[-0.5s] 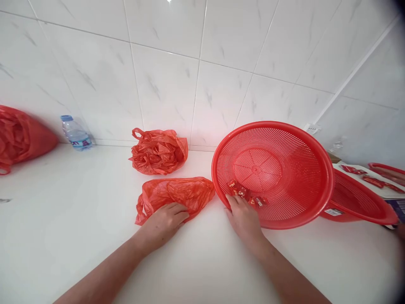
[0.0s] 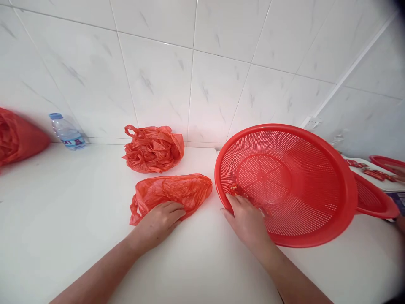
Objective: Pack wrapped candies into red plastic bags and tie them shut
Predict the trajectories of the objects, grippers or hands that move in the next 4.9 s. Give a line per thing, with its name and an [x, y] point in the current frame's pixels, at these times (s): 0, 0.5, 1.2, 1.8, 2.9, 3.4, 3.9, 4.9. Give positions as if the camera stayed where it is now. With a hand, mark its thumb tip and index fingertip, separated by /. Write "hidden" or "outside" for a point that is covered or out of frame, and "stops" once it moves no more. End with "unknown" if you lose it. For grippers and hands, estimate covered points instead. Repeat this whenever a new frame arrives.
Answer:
red plastic colander: [285, 185] [280, 184] [275, 181] [282, 184] [282, 184] [282, 184] [283, 183] [264, 170]
handful of red wrapped candies: [242, 195] [238, 196] [238, 198] [236, 199] [234, 198] [211, 184] [173, 197] [173, 197]
single red wrapped candy: hidden hidden hidden hidden hidden hidden [241, 210] [268, 213]
left hand: [179, 217]/[187, 215] [179, 218]/[188, 216] [206, 207]/[208, 187] [231, 208]/[230, 201] [229, 210]/[228, 199] unknown
right hand: [226, 208]/[226, 197] [239, 200]/[240, 188] [241, 202]/[243, 190] [236, 205]/[243, 188] [228, 199]/[228, 200] [202, 189]/[200, 183] [181, 192]/[180, 182] [274, 217]/[274, 210]

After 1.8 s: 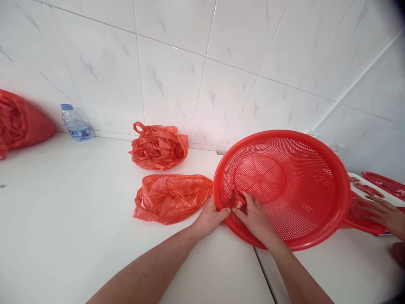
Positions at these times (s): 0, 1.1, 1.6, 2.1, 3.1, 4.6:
red plastic bag: [172, 198] [172, 198] [172, 198] [172, 198] [172, 198] [175, 207]
red plastic colander: [282, 189] [281, 189] [281, 188] [281, 188] [268, 175] [278, 171]
handful of red wrapped candies: [237, 201] [234, 200] [215, 184] [175, 194] [175, 194] [179, 199]
single red wrapped candy: hidden hidden hidden [241, 211] [268, 214] hidden
right hand: [236, 207]/[243, 191] [229, 200]/[228, 201] [207, 188]/[206, 182] [188, 189]/[187, 180] [273, 219]/[273, 213] [189, 202]/[184, 192]

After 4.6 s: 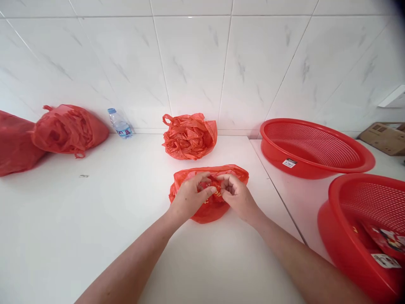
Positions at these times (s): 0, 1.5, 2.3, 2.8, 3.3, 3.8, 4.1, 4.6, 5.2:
handful of red wrapped candies: [211, 187] [213, 191] [213, 193] [208, 192] [208, 189] [219, 193] [216, 193] [211, 193] [210, 194]
left hand: [213, 188]/[213, 177] [197, 187]/[203, 185] [193, 186]/[199, 181] [197, 186]/[200, 181] [195, 185]/[200, 180] [205, 194]/[210, 190] [210, 203]/[211, 203] [192, 187]/[193, 185] [188, 191]/[189, 195]
right hand: [223, 191]/[216, 180] [226, 195]/[227, 193] [234, 192]/[237, 198] [219, 195]/[214, 187] [214, 205]/[212, 204] [231, 184]/[228, 183] [225, 191]/[228, 195] [226, 205]/[227, 208] [232, 190]/[227, 193]

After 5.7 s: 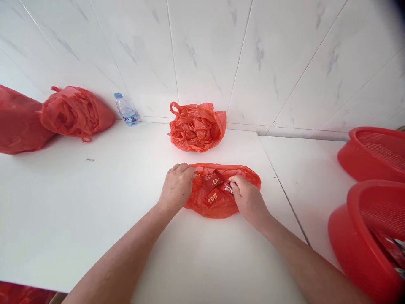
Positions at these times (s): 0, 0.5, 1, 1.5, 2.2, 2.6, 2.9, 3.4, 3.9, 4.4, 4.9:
red plastic bag: [217, 191] [216, 190] [217, 193] [218, 194] [219, 195] [220, 188] [222, 174] [229, 178] [231, 176] [226, 182] [224, 189]
handful of red wrapped candies: [215, 187] [211, 189] [212, 191] [216, 193] [217, 196] [219, 191] [221, 189] [223, 185] [226, 180] [225, 200] hidden
left hand: [191, 174]/[196, 174] [198, 184]/[207, 186] [198, 180]/[205, 180] [199, 180]/[205, 178] [190, 186]/[186, 171] [184, 177]/[186, 161] [157, 153]/[157, 144] [154, 156]/[160, 145] [204, 203]/[212, 166] [186, 169]/[190, 169] [192, 176]/[197, 170]
right hand: [233, 184]/[228, 186] [222, 188]/[213, 175] [224, 186]/[216, 183] [230, 181]/[225, 178] [259, 167]/[252, 176] [252, 177]/[260, 182] [281, 153]/[274, 152] [330, 152]/[360, 131] [267, 173]/[256, 150] [274, 158]/[260, 150] [274, 159]/[271, 161]

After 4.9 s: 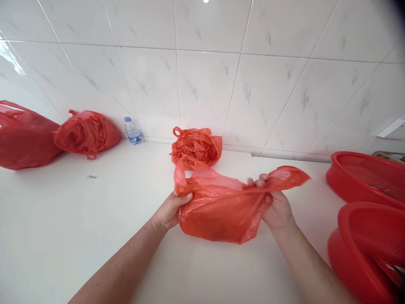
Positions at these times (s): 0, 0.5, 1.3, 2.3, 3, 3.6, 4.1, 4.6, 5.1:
red plastic bag: [221, 208] [217, 224] [225, 234] [226, 232] [226, 208] [210, 211] [117, 187] [114, 186] [114, 186]
left hand: [192, 194]/[197, 189] [201, 193]/[209, 200] [214, 211]/[220, 209] [215, 212]/[213, 214] [196, 195]/[194, 201] [200, 209]/[213, 198] [146, 178]/[140, 165] [197, 173]/[196, 157] [202, 172]/[203, 157]
right hand: [264, 180]/[262, 182] [217, 214]/[215, 186] [223, 205]/[222, 206] [228, 207]/[221, 203] [252, 192]/[252, 188] [224, 206]/[219, 204] [225, 204]/[220, 203] [200, 172]/[197, 160] [205, 145]/[206, 146]

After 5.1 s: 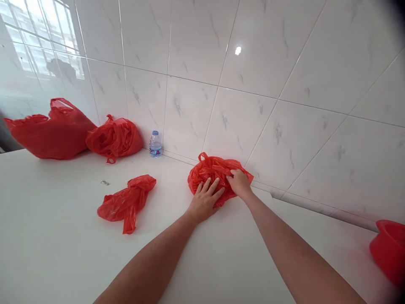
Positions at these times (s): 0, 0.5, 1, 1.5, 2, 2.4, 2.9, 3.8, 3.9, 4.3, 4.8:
red plastic bag: [233, 174] [247, 176] [294, 193] [251, 234] [248, 244] [257, 245] [256, 245] [252, 252] [251, 255] [245, 268] [254, 269]
left hand: [220, 205]/[224, 188] [210, 201]/[218, 187] [209, 196]/[210, 181] [218, 217]/[228, 208] [232, 246]/[235, 254] [240, 258]/[233, 264] [228, 235]/[243, 226] [249, 264]/[264, 265] [239, 246]/[254, 245] [226, 229]/[223, 233] [245, 248]/[250, 244]
right hand: [229, 175]/[229, 177] [264, 175]/[264, 172] [334, 222]/[336, 217] [292, 288]/[280, 269] [295, 282]/[287, 264] [282, 262]/[277, 249] [271, 271]/[278, 245] [272, 269]/[263, 247] [262, 275]/[255, 257] [274, 273]/[271, 267] [260, 278]/[263, 254]

